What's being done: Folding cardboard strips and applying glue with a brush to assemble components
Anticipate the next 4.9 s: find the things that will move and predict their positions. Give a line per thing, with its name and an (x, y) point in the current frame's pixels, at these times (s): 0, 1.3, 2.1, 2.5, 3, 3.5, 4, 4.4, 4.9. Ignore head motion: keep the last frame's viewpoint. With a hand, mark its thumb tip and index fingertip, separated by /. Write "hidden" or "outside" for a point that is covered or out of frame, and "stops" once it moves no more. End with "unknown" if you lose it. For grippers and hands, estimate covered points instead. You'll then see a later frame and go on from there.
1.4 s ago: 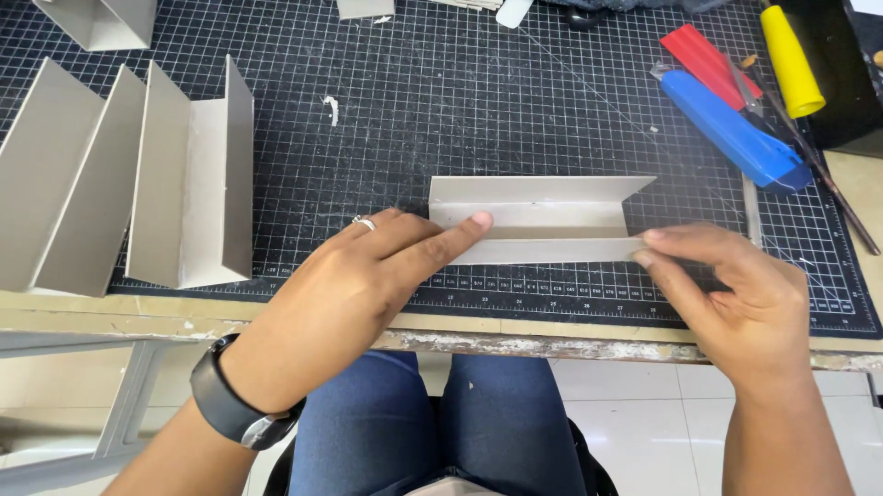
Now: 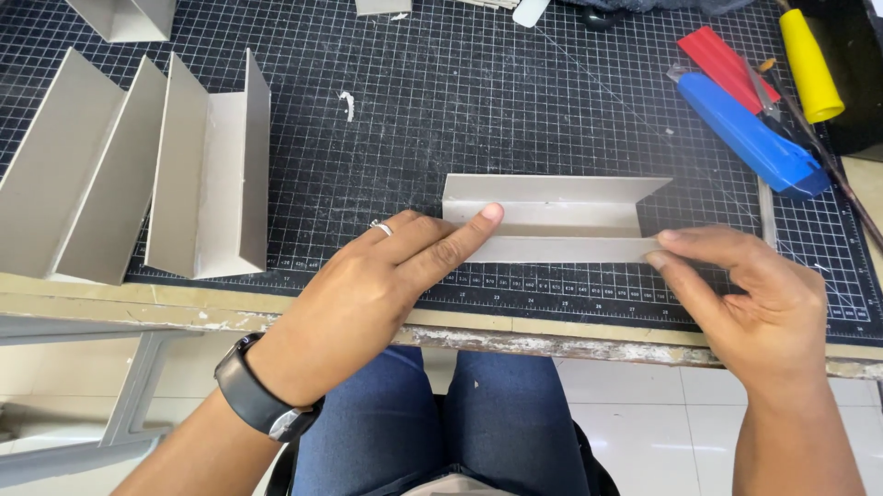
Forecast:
left hand: (407, 261)/(491, 212) (424, 253)/(492, 210) (525, 245)/(578, 198) (528, 248)/(581, 196) (526, 246)/(586, 193) (523, 244)/(586, 192) (523, 246)/(584, 191) (523, 247)/(587, 193) (461, 249)/(541, 191)

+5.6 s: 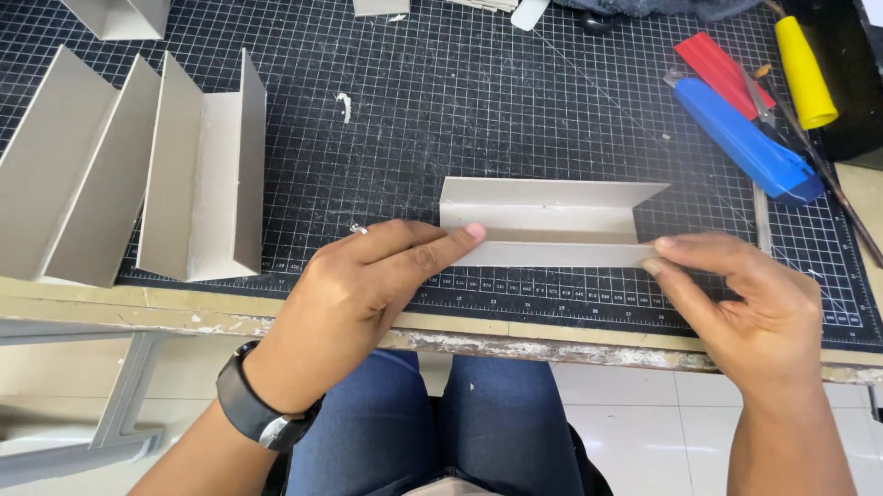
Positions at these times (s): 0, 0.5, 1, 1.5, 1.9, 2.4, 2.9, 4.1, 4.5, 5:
left hand: (419, 258)/(475, 231) (428, 263)/(476, 234) (442, 265)/(476, 231) (481, 258)/(549, 236) (473, 259)/(552, 238) (559, 211)/(571, 177) (530, 163)/(529, 194) (543, 165)/(535, 192) (541, 165)/(531, 191) (537, 165)/(525, 195)

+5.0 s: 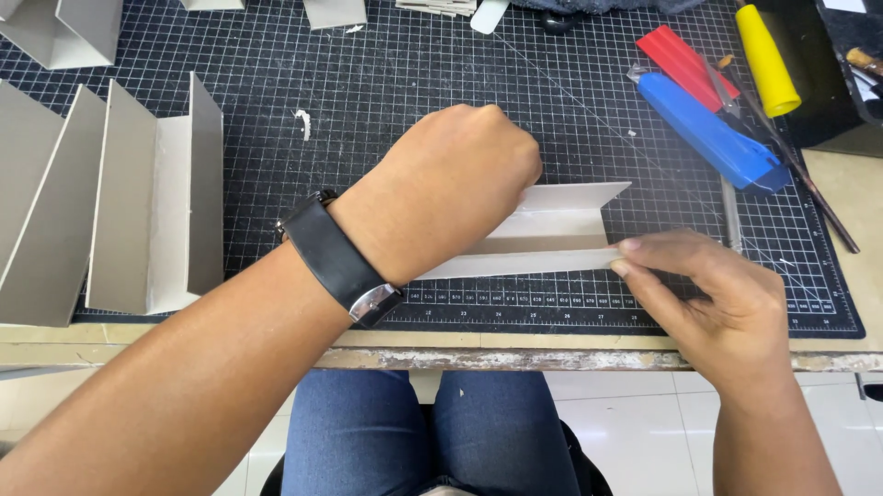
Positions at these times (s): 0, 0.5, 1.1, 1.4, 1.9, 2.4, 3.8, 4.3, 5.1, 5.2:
left hand: (498, 167)/(488, 198) (495, 175)/(491, 200) (447, 264)/(485, 229) (410, 262)/(479, 241) (414, 267)/(476, 242) (409, 274)/(481, 244) (435, 276)/(481, 240) (434, 278)/(483, 240) (388, 275)/(448, 237) (385, 278)/(446, 242)
right hand: (620, 273)/(631, 254) (618, 273)/(630, 253) (618, 269)/(628, 248) (617, 266)/(629, 250) (617, 267)/(626, 250) (618, 266)/(628, 247) (613, 263)/(625, 226) (579, 261)/(548, 248) stops

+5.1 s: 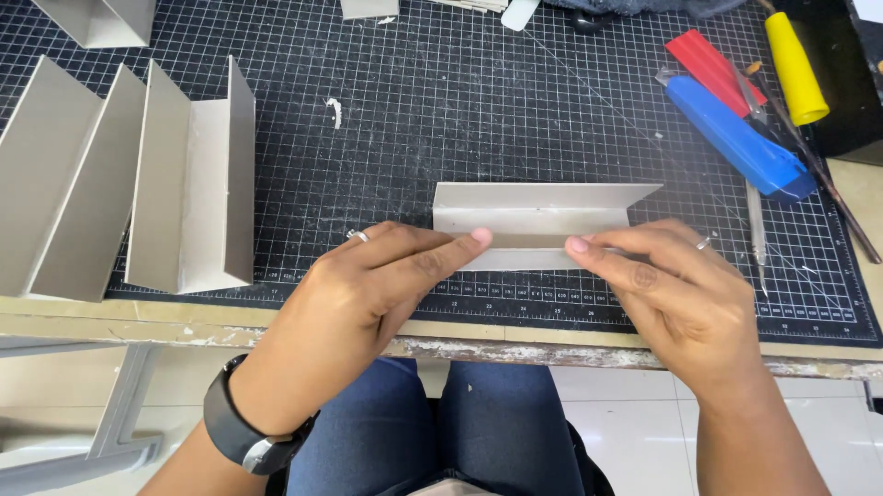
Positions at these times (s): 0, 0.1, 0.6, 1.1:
left hand: (418, 270)/(483, 235) (414, 273)/(480, 240) (423, 264)/(421, 197) (429, 203)/(420, 190)
right hand: (606, 260)/(574, 245) (603, 261)/(573, 248) (728, 240)/(747, 209) (695, 310)/(723, 219)

